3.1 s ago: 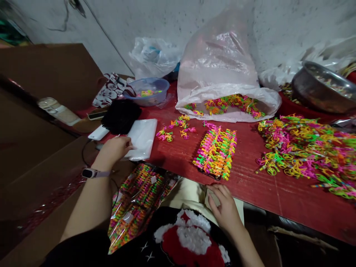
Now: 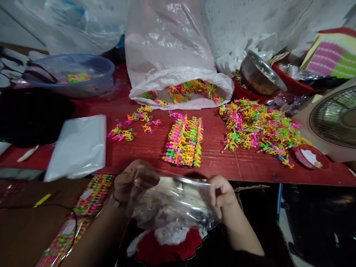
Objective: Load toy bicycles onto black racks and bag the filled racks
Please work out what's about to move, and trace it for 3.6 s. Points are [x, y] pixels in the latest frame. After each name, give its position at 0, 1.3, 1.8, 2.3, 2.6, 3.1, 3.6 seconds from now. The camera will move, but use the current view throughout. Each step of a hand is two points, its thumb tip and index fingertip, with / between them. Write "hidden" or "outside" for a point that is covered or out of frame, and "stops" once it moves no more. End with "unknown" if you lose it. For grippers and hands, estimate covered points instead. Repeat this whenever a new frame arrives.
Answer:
rack filled with colorful toy bicycles: [184, 141] [181, 162] [191, 147] [183, 151] [186, 159] [186, 158] [185, 172]
clear plastic bag: [174, 200] [178, 203] [186, 182] [184, 173] [185, 184] [186, 174] [185, 180]
right hand: [219, 202]/[215, 197] [200, 189]/[197, 191] [207, 174]/[203, 164] [201, 163]/[205, 164] [205, 173]/[204, 169] [209, 161]/[207, 164] [209, 148]/[208, 154]

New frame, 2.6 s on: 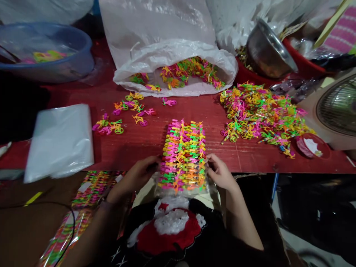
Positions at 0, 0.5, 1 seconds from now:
rack filled with colorful toy bicycles: [184, 154] [184, 154] [183, 169]
clear plastic bag: [183, 180] [184, 172] [183, 178]
left hand: [161, 170]/[164, 167] [163, 153]/[162, 158] [160, 144]/[160, 146]
right hand: [205, 168]/[204, 164] [209, 156]/[207, 160] [210, 142]/[208, 147]

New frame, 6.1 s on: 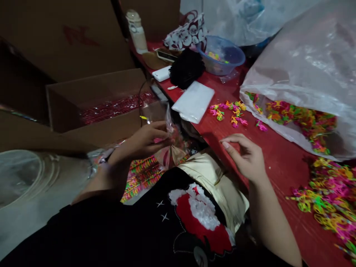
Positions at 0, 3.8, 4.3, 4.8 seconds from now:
left hand: [173, 143]/[169, 146] [199, 73]/[189, 65] unknown
right hand: [224, 145]/[222, 143] [221, 153]/[217, 154] [305, 205]/[297, 202] [295, 188]/[298, 187]

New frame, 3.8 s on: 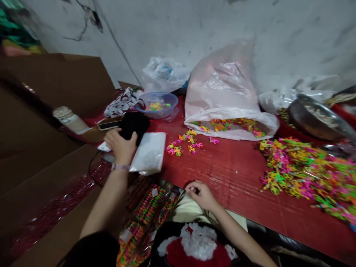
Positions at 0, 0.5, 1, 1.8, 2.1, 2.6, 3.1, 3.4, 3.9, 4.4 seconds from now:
black slotted plastic rack: [128, 126] hidden hidden [226, 171] [225, 171] [228, 171] [229, 169] [231, 173] [232, 177] [230, 176]
yellow and green toy bicycle: hidden hidden hidden [224, 163] [211, 163] [208, 165] [209, 160] [212, 162] [210, 169] [210, 169]
yellow and pink toy bicycle: hidden hidden hidden [258, 173] [258, 173] [258, 173] [258, 175] [261, 175] [226, 175] [218, 182]
right hand: [187, 190]/[186, 192] [266, 192]/[262, 192] [257, 178]/[259, 174] [217, 164]/[215, 163] [209, 166]/[205, 165] [209, 167]/[205, 168] [255, 183]/[259, 192] [259, 179]/[261, 184] [219, 178]/[217, 176] [217, 185]/[213, 184]

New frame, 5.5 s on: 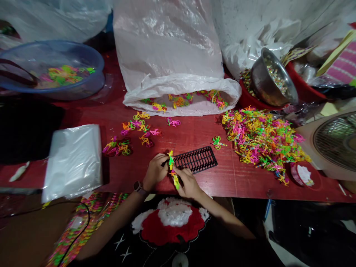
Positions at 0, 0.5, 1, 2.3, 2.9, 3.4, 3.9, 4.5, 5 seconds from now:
green toy bicycle: [217, 142] [217, 143] [199, 150] [176, 161] [174, 162] [174, 162] [174, 162] [174, 162] [173, 157]
left hand: [169, 161]/[172, 163] [170, 164]/[173, 163] [169, 163]/[171, 167] [170, 177]/[174, 177] [171, 178]/[166, 163] [171, 178]/[167, 159] [173, 179]/[168, 159] [173, 179]/[169, 160] [175, 175]/[176, 170]
right hand: [176, 183]/[172, 168] [217, 154]/[214, 145] [193, 154]/[195, 151] [175, 162]/[171, 162] [176, 161]/[171, 162] [176, 160]/[172, 162] [176, 162]/[172, 162] [177, 157]/[171, 148] [238, 158]/[238, 158]

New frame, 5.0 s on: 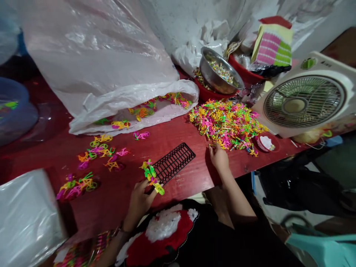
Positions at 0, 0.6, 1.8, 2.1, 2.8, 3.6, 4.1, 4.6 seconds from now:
black slotted plastic rack: [171, 165] [173, 158] [172, 157] [172, 155] [171, 154] [171, 156] [174, 166] [176, 166]
yellow and green toy bicycle: [146, 171] [148, 163] [148, 162] [149, 162] [148, 164] [149, 165] [149, 171] [149, 171]
yellow and pink toy bicycle: [157, 186] [159, 177] [160, 178] [159, 177] [161, 178] [161, 180] [157, 189] [156, 191]
green toy bicycle: [151, 169] [153, 161] [153, 161] [153, 160] [153, 162] [154, 163] [154, 169] [155, 169]
yellow toy bicycle: [212, 144] [202, 152] [178, 169] [167, 172] [162, 175] [166, 175] [162, 186] [161, 188]
pink and orange toy bicycle: hidden [196, 150] [195, 139] [195, 139] [195, 139] [195, 139] [195, 142] [162, 163]
left hand: [157, 187]/[156, 181] [159, 179]/[160, 176] [158, 179]/[160, 175] [157, 178]/[158, 176] [158, 177]/[161, 175] [159, 179]/[161, 177] [157, 186]/[159, 187] [157, 187]/[158, 191]
right hand: [212, 147]/[212, 147] [208, 159]/[206, 156] [172, 173]/[171, 171] [165, 174]/[163, 176] [164, 169]/[159, 163] [170, 166]/[168, 152] [197, 146]/[198, 147] [160, 168]/[156, 168]

